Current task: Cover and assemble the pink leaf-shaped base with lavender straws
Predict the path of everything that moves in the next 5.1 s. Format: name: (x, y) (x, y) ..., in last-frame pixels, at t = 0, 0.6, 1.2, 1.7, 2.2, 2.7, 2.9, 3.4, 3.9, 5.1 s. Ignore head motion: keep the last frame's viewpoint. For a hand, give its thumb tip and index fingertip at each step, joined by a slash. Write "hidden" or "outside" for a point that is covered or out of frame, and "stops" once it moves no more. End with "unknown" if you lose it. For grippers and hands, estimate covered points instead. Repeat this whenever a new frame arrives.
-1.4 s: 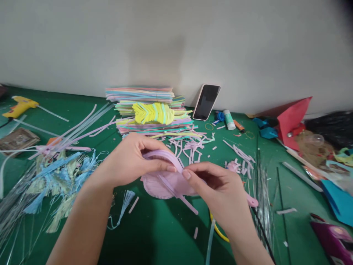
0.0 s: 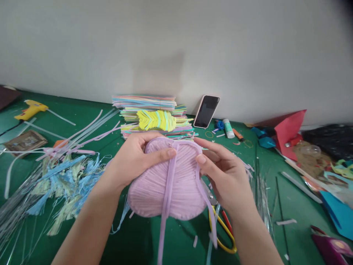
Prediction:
lavender pipe-cleaner leaf-shaped fan: (168, 180) (169, 182) (175, 187) (173, 182) (171, 180) (172, 173) (177, 173) (172, 192) (175, 195) (169, 226)
left hand: (176, 155)/(168, 154) (185, 160)/(178, 161) (193, 167)/(187, 167) (186, 158)/(178, 160) (178, 154)/(172, 149) (178, 148)/(174, 146) (179, 146)/(175, 146) (175, 171)/(171, 174) (170, 174)/(166, 178) (175, 204)/(178, 206)
right hand: (196, 156)/(193, 142) (192, 159)/(191, 151) (198, 161)/(195, 159) (208, 154)/(202, 149) (199, 160)/(200, 163) (195, 157)/(194, 160) (197, 151)/(195, 157) (181, 178)/(178, 178) (190, 186)/(187, 183) (186, 208)/(184, 209)

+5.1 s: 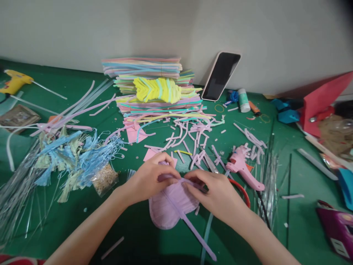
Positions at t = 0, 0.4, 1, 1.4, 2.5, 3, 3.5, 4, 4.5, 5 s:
lavender pipe-cleaner leaf-shaped fan: (170, 199) (169, 208) (171, 207) (171, 203) (170, 209) (171, 227) (169, 239) (167, 246) (166, 248) (163, 217)
left hand: (177, 179)/(180, 181) (182, 189)/(176, 191) (187, 184)/(180, 190) (185, 179)/(182, 180) (180, 184)/(174, 180) (182, 196)/(182, 193) (176, 211)/(180, 201) (182, 207)/(173, 212) (183, 211)/(177, 213) (192, 185)/(191, 186)
right hand: (188, 183)/(186, 183) (187, 186)/(182, 189) (200, 181)/(198, 182) (200, 179)/(199, 184) (193, 184)/(190, 187) (193, 190)/(190, 196) (190, 205)/(190, 212) (185, 213)/(186, 215) (190, 230)/(193, 227) (187, 226)/(195, 225)

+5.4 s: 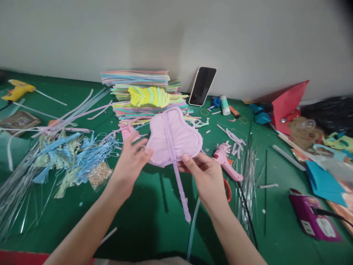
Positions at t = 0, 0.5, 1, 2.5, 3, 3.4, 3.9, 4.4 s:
lavender pipe-cleaner leaf-shaped fan: (172, 138) (166, 143) (167, 136) (176, 128) (174, 129) (185, 126) (196, 115) (197, 119)
left hand: (151, 147)/(140, 131) (166, 158)/(158, 141) (163, 151)/(156, 138) (169, 150)/(165, 148) (177, 132)/(176, 140) (176, 134)/(168, 138) (175, 137)/(173, 144) (179, 141)/(174, 145)
right hand: (183, 156)/(180, 155) (182, 165)/(177, 172) (175, 161)/(171, 165) (188, 140)/(188, 144) (184, 142)/(184, 142) (189, 140)/(189, 142) (189, 149)/(189, 144) (183, 151)/(186, 145)

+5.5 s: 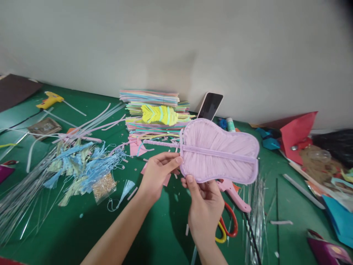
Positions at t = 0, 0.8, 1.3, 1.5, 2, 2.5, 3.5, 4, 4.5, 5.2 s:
lavender pipe-cleaner leaf-shaped fan: (217, 153) (172, 150) (181, 164) (179, 166) (183, 163) (186, 166) (186, 162) (187, 163) (174, 149) (187, 159)
left hand: (183, 158)/(180, 156) (162, 139)/(163, 142) (186, 151)/(188, 155) (186, 149)/(189, 153) (187, 157)/(191, 153) (178, 171)/(187, 160) (181, 158)/(187, 157) (178, 168)/(183, 165) (167, 151)/(175, 147) (176, 162)/(183, 158)
right hand: (188, 176)/(191, 174) (213, 179)/(212, 169) (198, 158)/(202, 163) (195, 156)/(200, 162) (195, 154)/(198, 150) (204, 159)/(201, 156) (202, 163)/(200, 161) (214, 160)/(208, 159) (220, 172)/(229, 172) (204, 165)/(206, 166)

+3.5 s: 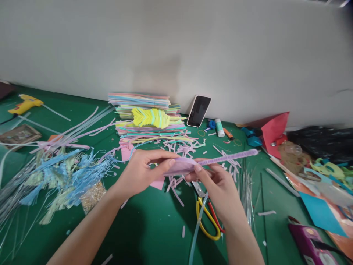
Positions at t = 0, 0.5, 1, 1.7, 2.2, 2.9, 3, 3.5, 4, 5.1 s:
lavender pipe-cleaner leaf-shaped fan: (179, 166) (181, 167) (167, 154) (181, 163) (173, 179) (171, 174) (171, 173) (173, 178) (177, 177) (173, 177)
left hand: (175, 162)/(180, 160) (172, 172)/(177, 169) (160, 156)/(168, 151) (170, 166)/(177, 162) (176, 170)/(177, 169) (170, 165)/(173, 166) (172, 168)/(174, 168) (176, 174)/(173, 175) (175, 178)/(175, 179) (177, 169)/(173, 170)
right hand: (195, 165)/(192, 163) (206, 162)/(200, 161) (212, 173)/(219, 172) (197, 168)/(199, 169) (181, 169)/(178, 168) (188, 175)/(179, 163) (187, 177)/(179, 163) (187, 173)/(185, 173) (185, 176)/(183, 171) (187, 182)/(182, 173)

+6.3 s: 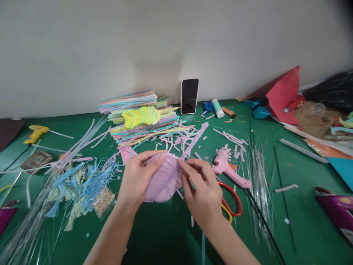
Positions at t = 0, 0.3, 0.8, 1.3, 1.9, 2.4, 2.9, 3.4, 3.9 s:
lavender pipe-cleaner leaf-shaped fan: (164, 178) (164, 177) (164, 181) (164, 183) (166, 180) (169, 178) (171, 172) stops
left hand: (167, 156)/(166, 154) (169, 158)/(169, 156) (166, 156)/(166, 156) (166, 157)/(165, 157) (168, 162)/(170, 162) (169, 165)/(171, 164) (168, 170)/(170, 159) (165, 164)/(168, 162) (170, 165)/(172, 163)
right hand: (187, 172)/(178, 162) (183, 170)/(176, 161) (187, 167)/(180, 162) (188, 169)/(180, 166) (185, 168)/(184, 166) (186, 165)/(196, 165) (189, 169)/(183, 170) (191, 169)/(186, 170) (188, 171)/(183, 171)

